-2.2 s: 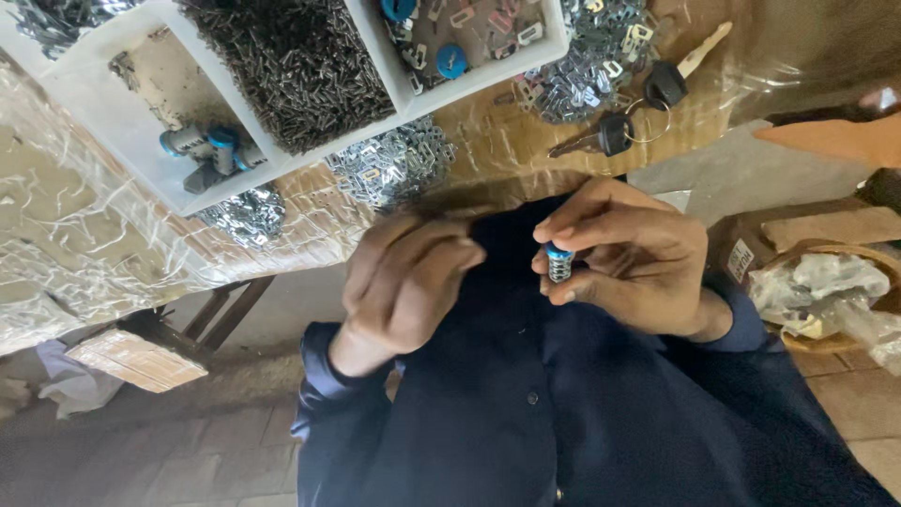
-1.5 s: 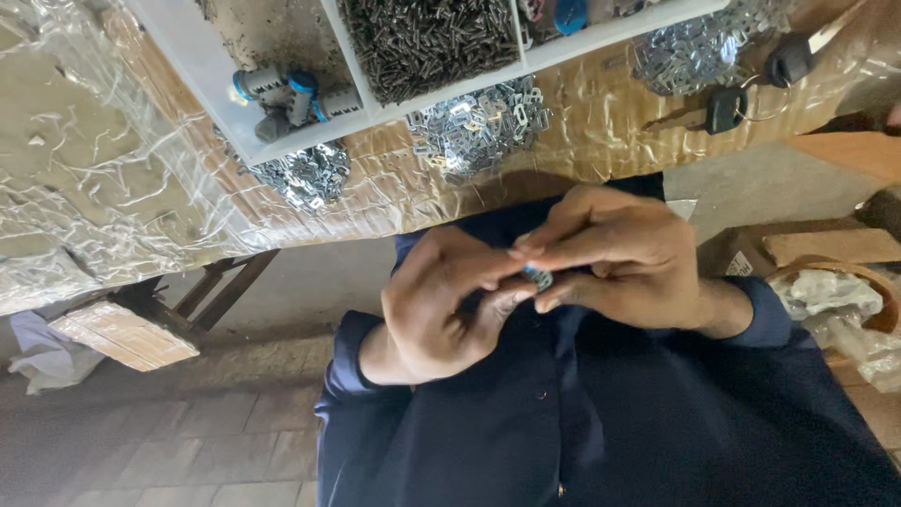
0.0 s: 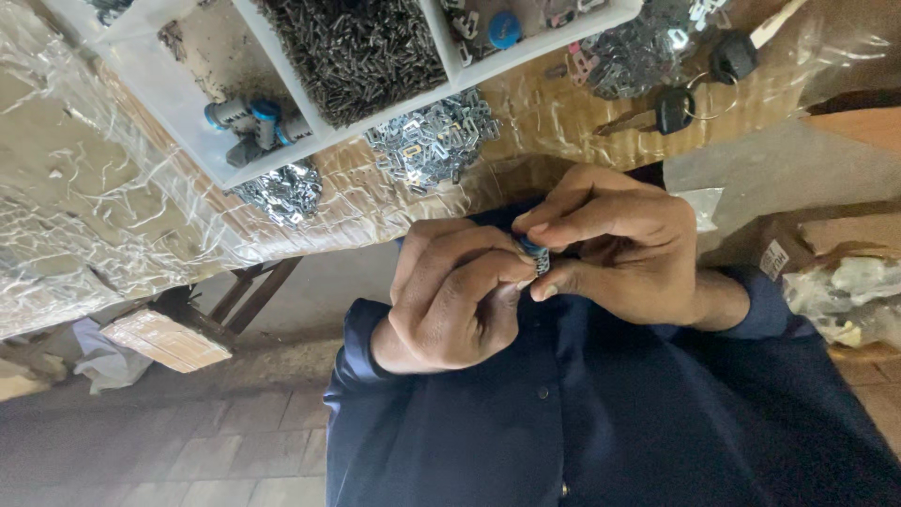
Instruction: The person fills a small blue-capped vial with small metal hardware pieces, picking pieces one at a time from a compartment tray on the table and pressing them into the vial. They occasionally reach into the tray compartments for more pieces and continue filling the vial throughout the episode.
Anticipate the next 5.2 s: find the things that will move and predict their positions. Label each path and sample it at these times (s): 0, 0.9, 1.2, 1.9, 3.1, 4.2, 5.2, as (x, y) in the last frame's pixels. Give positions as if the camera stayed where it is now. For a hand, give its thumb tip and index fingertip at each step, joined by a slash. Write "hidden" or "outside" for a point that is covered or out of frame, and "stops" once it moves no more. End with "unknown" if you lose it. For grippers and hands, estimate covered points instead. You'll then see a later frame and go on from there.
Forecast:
blue-capped grey lock cylinder: (536, 256) (603, 246) (560, 246) (563, 262) (556, 257) (510, 274) (526, 312)
left hand: (532, 254)/(516, 256) (520, 240)/(520, 223) (552, 262)/(543, 258) (560, 299)/(558, 282) (519, 292)/(508, 289) (406, 235)/(386, 230) (527, 328)/(519, 288)
right hand: (542, 279)/(536, 235) (601, 277)/(609, 220) (569, 277)/(566, 226) (575, 280)/(570, 242) (567, 281)/(562, 230) (521, 295)/(502, 255) (535, 326)/(511, 300)

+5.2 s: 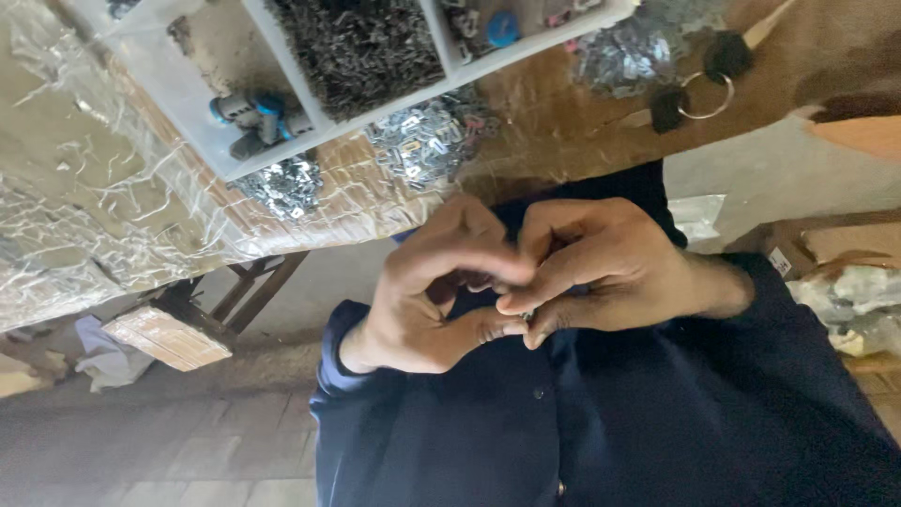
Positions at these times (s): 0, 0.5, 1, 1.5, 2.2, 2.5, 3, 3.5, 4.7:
blue-capped grey lock cylinder: (527, 313) (773, 181) (503, 296) hidden hidden hidden hidden hidden hidden
blue-capped grey lock cylinder: (231, 107) (231, 107) (231, 107) (292, 47) outside outside (418, 3) (415, 43) outside
black-headed keys on a ring: (701, 89) (690, 113) (467, 332) hidden hidden hidden hidden hidden hidden
left hand: (527, 328)/(519, 287) (634, 175)/(647, 144) (472, 332)/(474, 301) (212, 116)/(222, 81) (349, 11)/outside (371, 18)/(319, 3) (341, 36)/(300, 15) (345, 59)/(296, 48) outside
right hand: (536, 327)/(511, 301) (783, 188)/(785, 165) (503, 283)/(489, 267) (457, 150)/(416, 61) outside (418, 12)/outside (422, 27)/outside (413, 38)/outside (416, 3)/outside

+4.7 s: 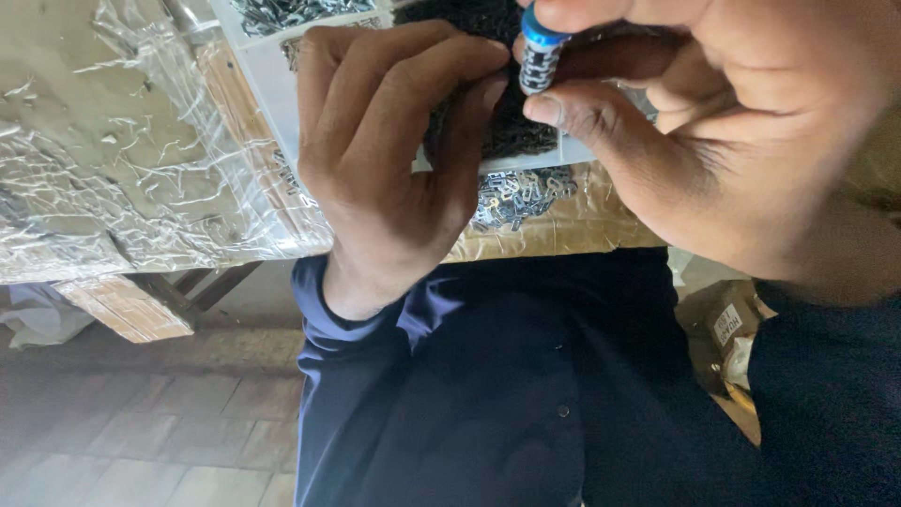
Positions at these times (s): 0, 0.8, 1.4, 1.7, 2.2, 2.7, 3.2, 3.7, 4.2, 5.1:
blue-capped grey lock cylinder: (541, 54) (534, 74) (537, 59) (547, 48) (538, 82) (554, 40) (552, 50) (555, 53) (543, 77) (538, 89)
left hand: (509, 64)/(488, 50) (483, 103)/(451, 77) (507, 76)/(475, 52) (491, 67)/(473, 58) (482, 108)/(426, 86) (517, 81)/(484, 56) (495, 79)/(493, 52) (494, 89)/(493, 51) (490, 116)/(449, 83) (505, 131)/(442, 104)
right hand: (558, 97)/(567, 20) (545, 126)/(555, 45) (561, 102)/(561, 54) (567, 105)/(574, 42) (557, 131)/(565, 48) (586, 93)/(580, 57) (561, 104)/(570, 71) (568, 103)/(578, 59) (552, 141)/(564, 62) (551, 149)/(555, 90)

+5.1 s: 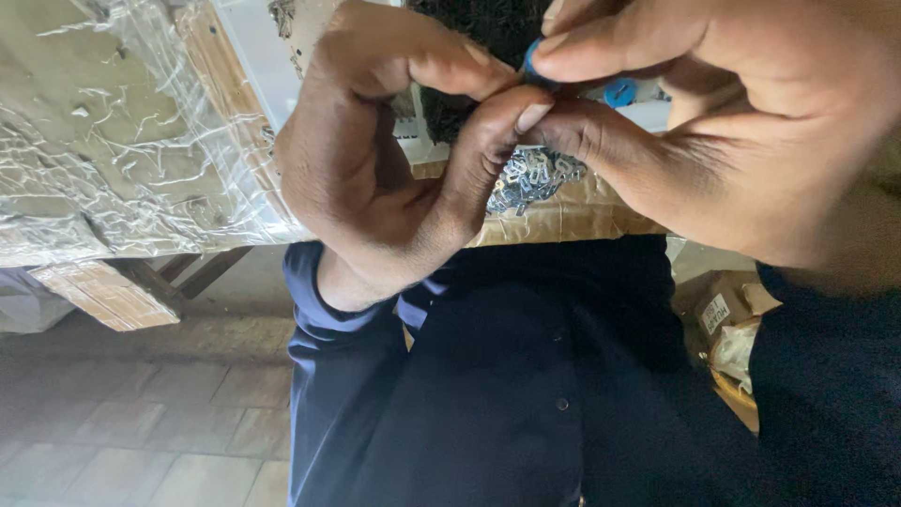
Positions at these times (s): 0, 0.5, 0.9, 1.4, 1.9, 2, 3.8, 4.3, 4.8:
blue-capped grey lock cylinder: (542, 68) (563, 30) (577, 28) (566, 60) outside outside (633, 293) outside (844, 242)
black-headed keys on a ring: hidden hidden hidden hidden hidden hidden hidden (894, 218) (820, 204)
left hand: (516, 104)/(450, 71) (526, 50)/(483, 21) (523, 41)/outside (503, 108)/(450, 71) (516, 40)/(500, 21) (515, 61)/(517, 48) (688, 130)/(777, 92) (700, 250)/(737, 244) (637, 233)/(644, 177)
right hand: (561, 127)/(571, 61) (599, 96)/(615, 70) (585, 75)/(605, 35) (577, 115)/(599, 35) (580, 51)/outside (613, 73)/(646, 23) (621, 311)/(647, 285) (878, 294)/outside (798, 258)/outside

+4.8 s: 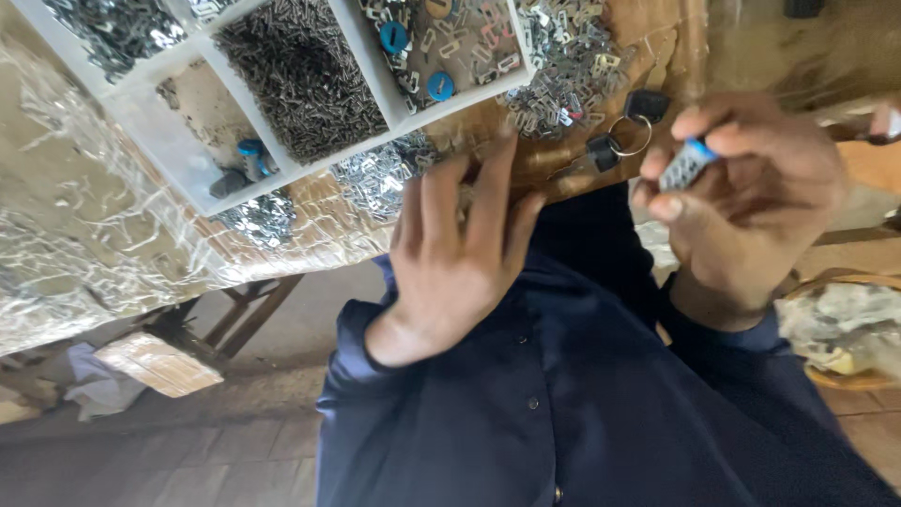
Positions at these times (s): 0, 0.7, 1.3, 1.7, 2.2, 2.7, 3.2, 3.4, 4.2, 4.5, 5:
blue-capped grey lock cylinder: (686, 165) (548, 269) (604, 259) (570, 254) (582, 253) (558, 266) (508, 293) (492, 287) (488, 293) (482, 311) (475, 281)
left hand: (520, 199)/(492, 148) (447, 247)/(443, 256) (480, 229)/(483, 207) (472, 217)/(475, 192) (464, 217)/(464, 186) (464, 200)/(460, 169) (459, 192)/(452, 159) unknown
right hand: (661, 189)/(720, 128) (556, 302)/(558, 250) (589, 284)/(614, 233) (561, 282)/(576, 236) (571, 279)/(586, 234) (552, 292)/(557, 246) (512, 317)/(505, 281) (499, 314)/(489, 277) (489, 316)/(480, 282) (487, 331)/(475, 292) (484, 311)/(473, 266)

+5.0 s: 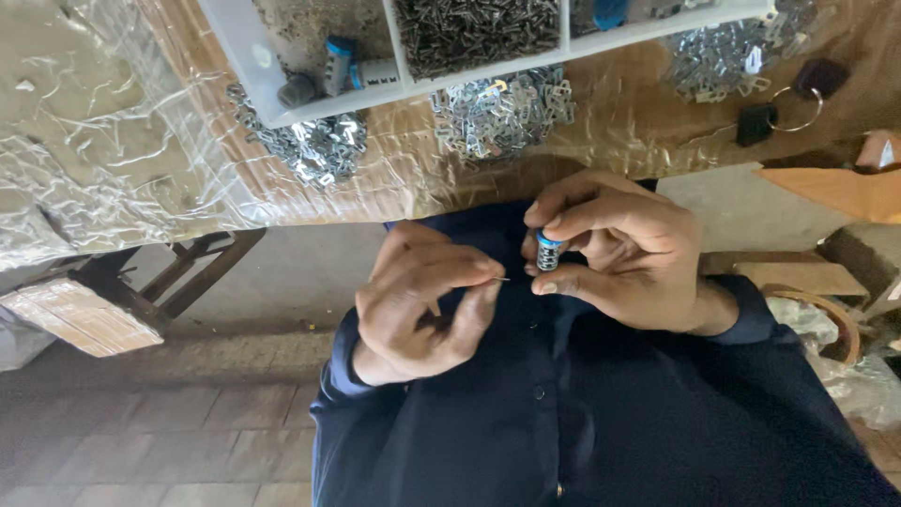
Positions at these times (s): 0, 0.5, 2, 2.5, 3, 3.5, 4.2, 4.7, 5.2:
blue-capped grey lock cylinder: (548, 251) (567, 252) (554, 253) (517, 301) (516, 302) (556, 251) (549, 252) (548, 253) (516, 271)
left hand: (482, 267)/(475, 265) (554, 257)/(549, 252) (522, 265)/(515, 266) (502, 309)/(485, 286) (509, 306)/(481, 273) (461, 219)/(448, 216) (529, 266)/(528, 266) (535, 257)/(537, 251) (501, 283)/(509, 275)
right hand: (547, 284)/(553, 233) (568, 279)/(573, 226) (559, 282)/(562, 224) (527, 316)/(517, 280) (521, 319)/(505, 280) (556, 283)/(555, 226) (554, 276)/(556, 228) (550, 276)/(550, 234) (519, 298)/(513, 251)

